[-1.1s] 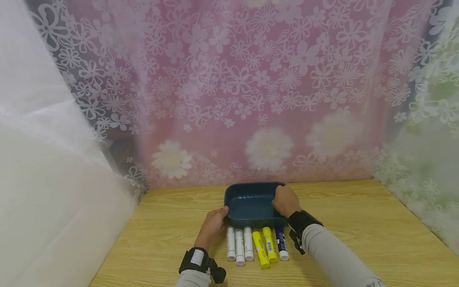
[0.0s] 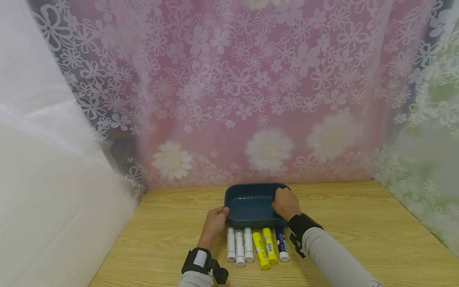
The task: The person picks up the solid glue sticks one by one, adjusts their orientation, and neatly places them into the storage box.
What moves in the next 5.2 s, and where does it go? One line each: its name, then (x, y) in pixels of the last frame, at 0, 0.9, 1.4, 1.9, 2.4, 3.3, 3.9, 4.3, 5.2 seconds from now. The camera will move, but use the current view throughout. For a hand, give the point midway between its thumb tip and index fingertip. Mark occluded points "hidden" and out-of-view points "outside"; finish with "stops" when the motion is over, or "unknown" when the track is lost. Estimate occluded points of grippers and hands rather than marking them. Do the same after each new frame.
right hand: (279, 204) (279, 205) (279, 205) (280, 205) (280, 205) (280, 205) (280, 206) (282, 205) (280, 188)

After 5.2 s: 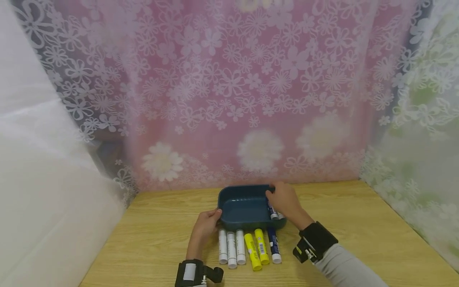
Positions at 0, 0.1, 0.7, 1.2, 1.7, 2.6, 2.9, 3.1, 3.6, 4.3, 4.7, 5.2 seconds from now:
dark blue glue stick: (274, 246) (274, 246) (274, 246) (274, 246) (274, 246) (273, 245) (273, 246) (274, 246) (273, 246) (273, 242) (272, 235) (270, 213)
right hand: (271, 189) (272, 190) (278, 212) (279, 223) (278, 237) (275, 244) (275, 245) (275, 245) (275, 243) (274, 238) (273, 229) (270, 209)

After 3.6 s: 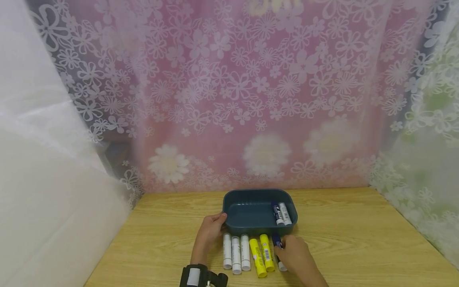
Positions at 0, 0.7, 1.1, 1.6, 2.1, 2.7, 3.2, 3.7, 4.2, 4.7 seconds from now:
dark blue glue stick: (279, 252) (279, 248) (278, 241) (276, 218) (275, 205) (272, 200) (270, 203) (272, 209) stops
right hand: (281, 250) (280, 244) (279, 235) (276, 214) (277, 205) (275, 201) (272, 203) (275, 206) stops

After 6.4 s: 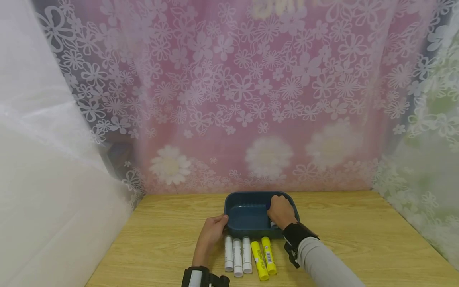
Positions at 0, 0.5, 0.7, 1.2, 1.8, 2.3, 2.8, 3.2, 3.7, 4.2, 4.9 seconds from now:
dark blue glue stick: (272, 215) (271, 216) (270, 217) (266, 217) (261, 216) stops
right hand: (275, 211) (276, 210) (275, 209) (273, 208) (274, 206) (273, 208) (272, 227) (271, 232) (270, 246) (270, 249) (274, 251)

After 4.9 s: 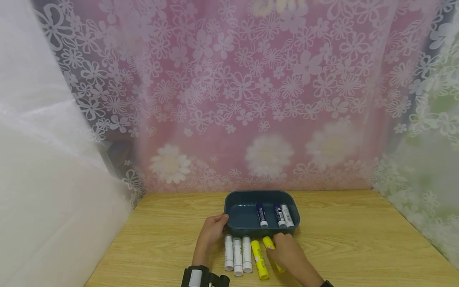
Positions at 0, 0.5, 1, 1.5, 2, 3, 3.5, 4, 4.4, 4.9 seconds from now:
yellow glue stick: (274, 254) (275, 255) (274, 255) (274, 254) (273, 246) (271, 197) (270, 181) (270, 183) (272, 191) (273, 201)
right hand: (274, 251) (275, 251) (275, 252) (274, 249) (272, 240) (270, 191) (270, 176) (271, 180) (272, 186) (274, 196)

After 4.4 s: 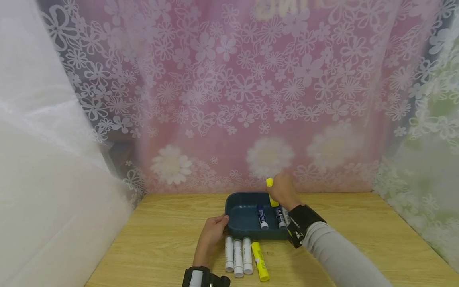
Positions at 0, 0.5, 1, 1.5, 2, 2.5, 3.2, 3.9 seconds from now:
yellow glue stick: (273, 192) (274, 203) (273, 209) (272, 212) stops
right hand: (273, 188) (274, 197) (274, 203) (272, 208) stops

